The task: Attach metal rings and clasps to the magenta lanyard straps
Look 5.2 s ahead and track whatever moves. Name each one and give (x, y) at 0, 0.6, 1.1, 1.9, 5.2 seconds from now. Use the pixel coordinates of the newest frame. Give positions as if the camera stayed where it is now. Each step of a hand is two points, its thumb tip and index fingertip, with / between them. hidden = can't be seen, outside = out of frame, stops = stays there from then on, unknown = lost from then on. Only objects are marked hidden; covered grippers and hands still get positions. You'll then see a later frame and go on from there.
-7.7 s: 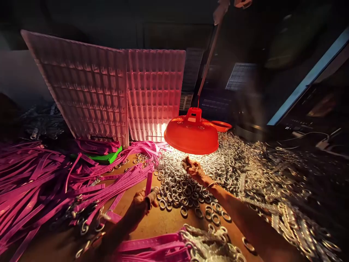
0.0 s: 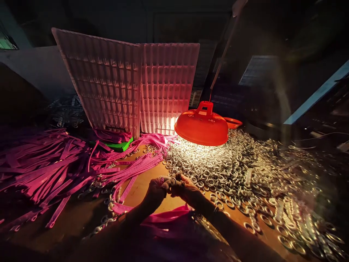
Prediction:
magenta lanyard strap: (162, 183) (162, 177) (162, 181) (163, 183) (152, 210)
left hand: (174, 181)/(173, 190) (171, 179)/(166, 183) (171, 174)/(163, 185) (171, 176)/(168, 181) unknown

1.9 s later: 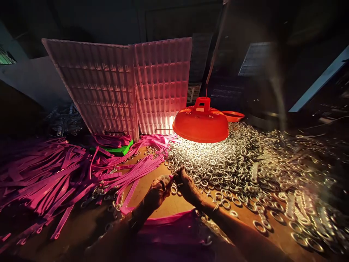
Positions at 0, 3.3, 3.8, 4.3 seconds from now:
magenta lanyard strap: (166, 185) (157, 214) stops
magenta lanyard strap: hidden hidden (141, 169) (134, 187)

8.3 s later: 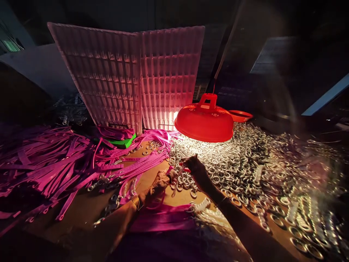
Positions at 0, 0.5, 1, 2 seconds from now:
magenta lanyard strap: (162, 195) (169, 189) (172, 190) (137, 226)
left hand: (179, 174)/(176, 178) (178, 171)/(173, 180) (182, 180)/(177, 187) (189, 258)/outside

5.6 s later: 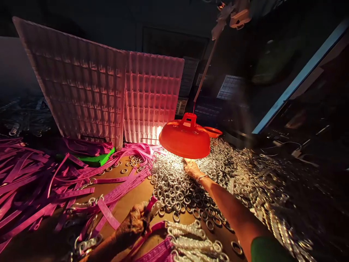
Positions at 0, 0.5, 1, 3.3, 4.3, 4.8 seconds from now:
magenta lanyard strap: hidden hidden (138, 237) (143, 229) (139, 240) outside
metal ring: hidden (182, 163) (155, 195) (154, 199) hidden hidden
right hand: (185, 164)/(183, 163) (185, 166)/(180, 163) (158, 189)/(156, 194) (155, 191)/(158, 199) (153, 194)/(156, 202) outside

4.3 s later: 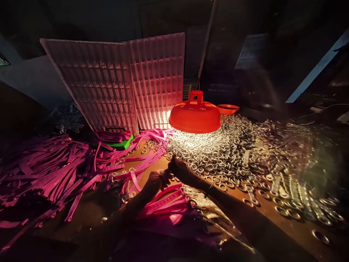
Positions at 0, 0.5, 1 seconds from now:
magenta lanyard strap: (161, 191) (166, 228) (140, 222)
left hand: (171, 170)/(170, 180) (177, 203)/(174, 218) (184, 236)/(187, 251)
right hand: (168, 162)/(171, 168) (185, 231)/(183, 219) (182, 252)/(176, 234)

